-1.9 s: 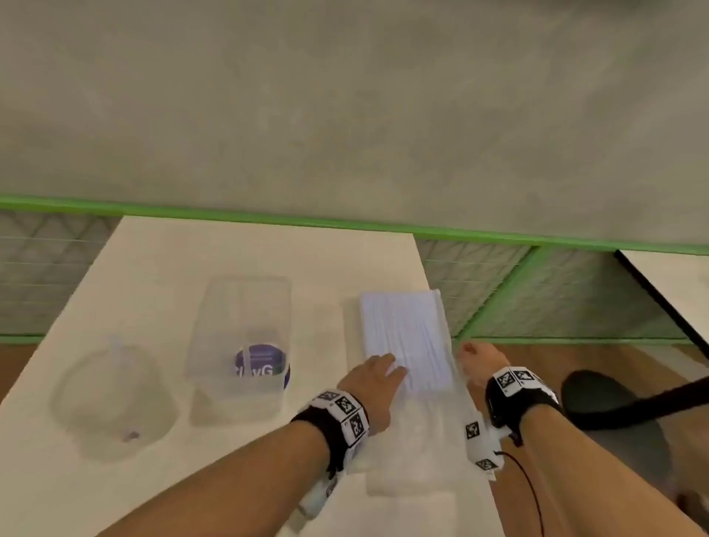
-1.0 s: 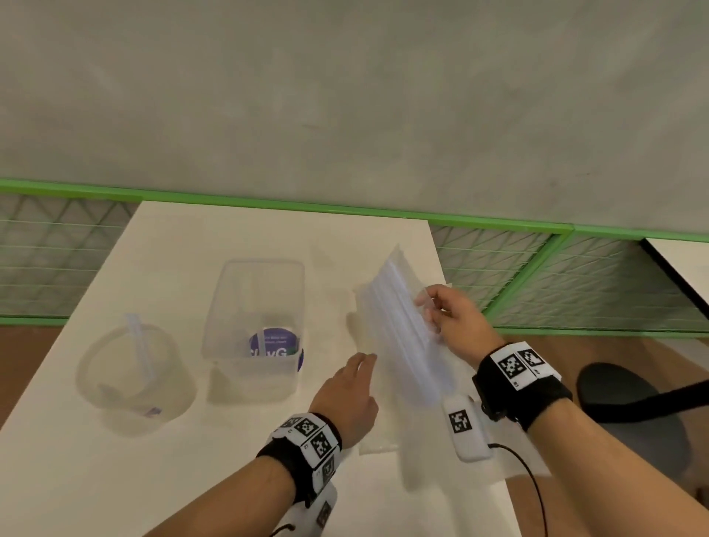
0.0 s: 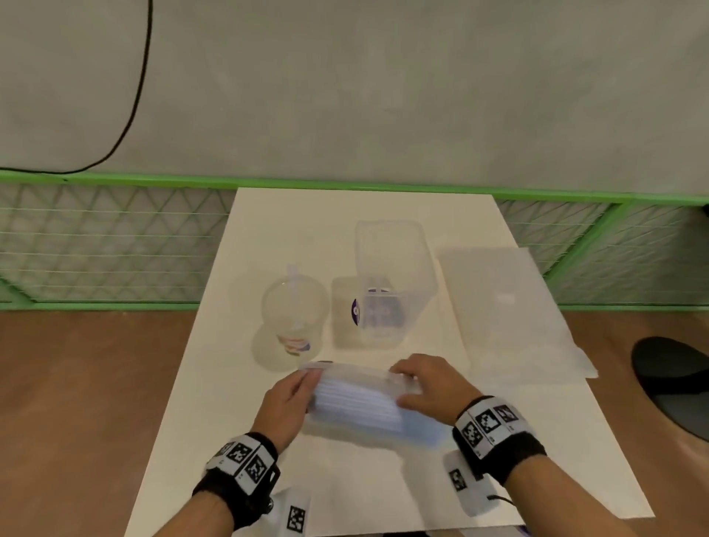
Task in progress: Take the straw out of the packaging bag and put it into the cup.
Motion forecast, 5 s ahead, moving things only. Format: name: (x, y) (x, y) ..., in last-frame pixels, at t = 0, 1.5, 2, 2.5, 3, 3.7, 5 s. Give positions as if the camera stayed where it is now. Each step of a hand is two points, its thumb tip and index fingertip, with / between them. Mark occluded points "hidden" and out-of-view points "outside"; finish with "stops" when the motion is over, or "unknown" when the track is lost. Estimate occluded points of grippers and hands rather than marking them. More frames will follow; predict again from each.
clear plastic bag of straws: (369, 405) (396, 378) (396, 388) (398, 375) (402, 372) (377, 403) (357, 389)
left hand: (316, 369)/(331, 370) (335, 359)/(333, 356) (346, 366)/(351, 364) (339, 354)/(352, 358) (336, 383)/(340, 373) (295, 399)/(294, 396) (286, 361)/(286, 366)
right hand: (396, 396)/(389, 371) (489, 365)/(488, 352) (463, 377)/(459, 373) (477, 357)/(470, 355) (488, 384)/(488, 378) (438, 371)/(433, 348) (440, 363)/(437, 368)

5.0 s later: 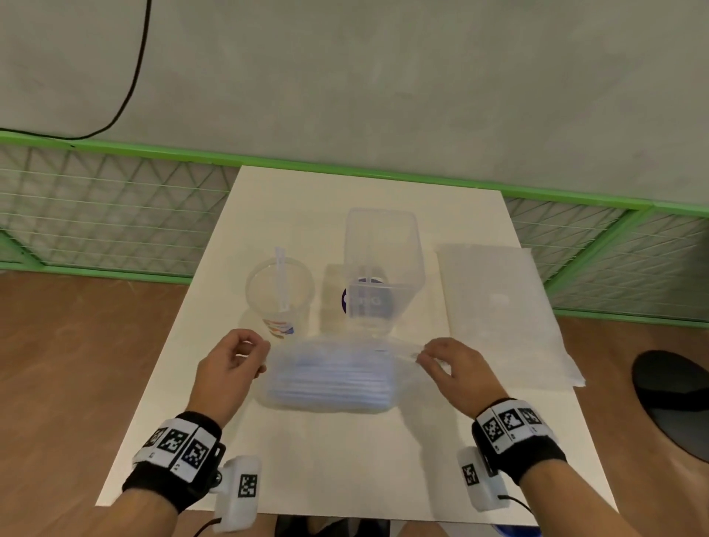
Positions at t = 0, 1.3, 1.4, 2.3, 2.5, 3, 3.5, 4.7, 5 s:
clear plastic bag of straws: (335, 376) (363, 392) (362, 392) (368, 384) (368, 375) (366, 384) (365, 379) (349, 397) (349, 397)
left hand: (263, 343)/(262, 348) (297, 406)/(321, 338) (299, 405)/(323, 337) (282, 408)/(316, 345) (293, 388)/(320, 318) (283, 415)/(316, 350) (287, 409)/(320, 346) (269, 421)/(292, 352) (272, 422)/(291, 353)
right hand: (420, 358)/(417, 363) (438, 409)/(418, 341) (430, 403)/(411, 337) (454, 419)/(428, 355) (449, 393)/(429, 329) (448, 415)/(427, 354) (438, 416)/(424, 356) (334, 461)/(325, 444) (321, 425)/(319, 417)

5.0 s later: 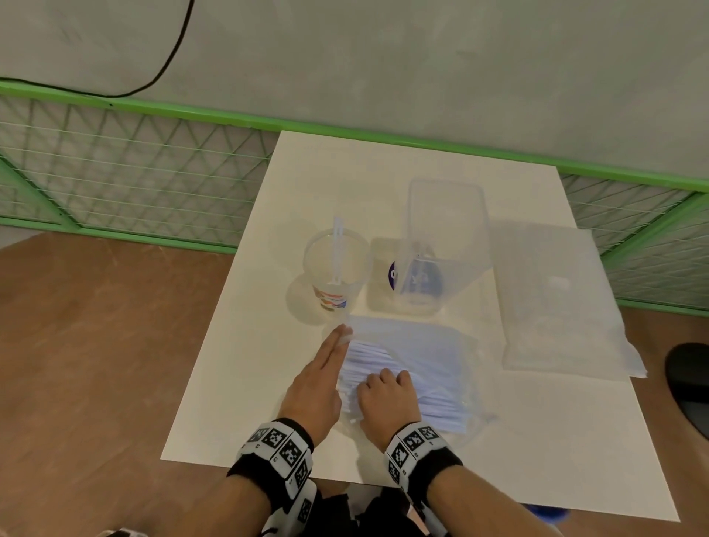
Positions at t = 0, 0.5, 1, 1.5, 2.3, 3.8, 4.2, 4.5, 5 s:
bunch of pale blue wrapped straws: hidden hidden (398, 371) (439, 378) (456, 291) (338, 253) stops
right hand: (373, 399)/(369, 391) (382, 434)/(380, 421) (382, 365)/(394, 383) (421, 357)/(422, 374) (442, 264)/(446, 277) (385, 440)/(376, 415) (392, 442)/(383, 426) (389, 442)/(385, 429) (380, 369)/(377, 384)

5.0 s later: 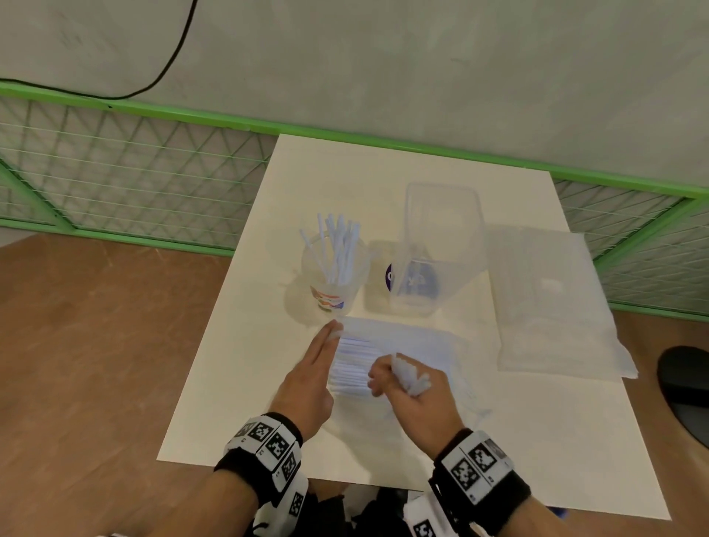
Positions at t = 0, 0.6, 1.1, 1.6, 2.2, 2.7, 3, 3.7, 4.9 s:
bunch of pale blue wrapped straws: (407, 379) (413, 343) (359, 210) hidden hidden hidden hidden hidden hidden
right hand: (377, 368)/(374, 383) (392, 338)/(399, 348) (340, 199)/(350, 203) (405, 249)/(380, 230) (379, 435)/(370, 404) (379, 420)/(371, 392) (378, 414)/(368, 390) (378, 411)/(369, 392) (385, 387)/(407, 398)

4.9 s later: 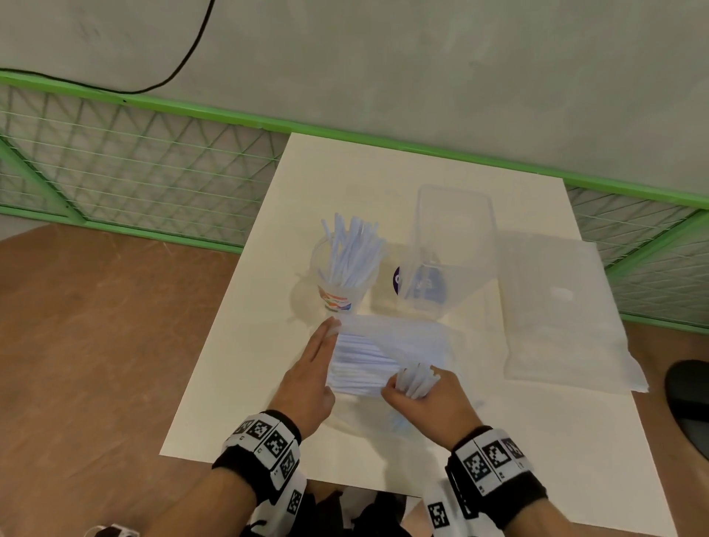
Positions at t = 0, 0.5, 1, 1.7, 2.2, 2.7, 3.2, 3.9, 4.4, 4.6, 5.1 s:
bunch of pale blue wrapped straws: (412, 387) (441, 241) hidden hidden hidden hidden hidden hidden hidden hidden hidden
right hand: (390, 392)/(413, 404) (408, 244)/(410, 239) (366, 210)/(386, 178) (315, 260)/(360, 203) (314, 233)/(314, 213) (341, 209)/(341, 210) (342, 200)/(351, 215) (343, 216)/(342, 201) (379, 416)/(368, 399) (381, 430)/(374, 408) (380, 425)/(371, 403)

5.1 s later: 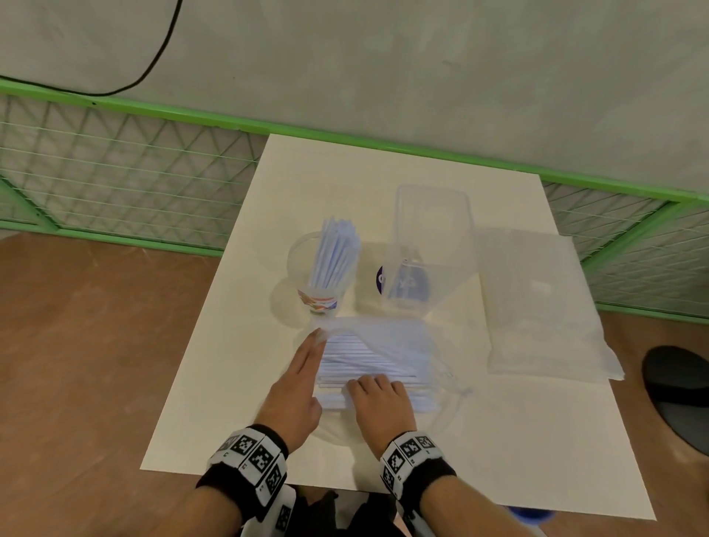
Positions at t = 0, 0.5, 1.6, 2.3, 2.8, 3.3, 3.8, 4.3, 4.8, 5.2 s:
bunch of pale blue wrapped straws: hidden (377, 403) (384, 395) (377, 379) (383, 376) (389, 280) hidden hidden hidden hidden
right hand: (367, 426)/(358, 404) (362, 425)/(351, 401) (353, 392)/(351, 377) (355, 382)/(352, 378) (366, 368)/(380, 388) (375, 253)/(383, 262) (301, 215)/(333, 190) (348, 369)/(329, 359) (368, 424)/(357, 401) (367, 425)/(359, 400)

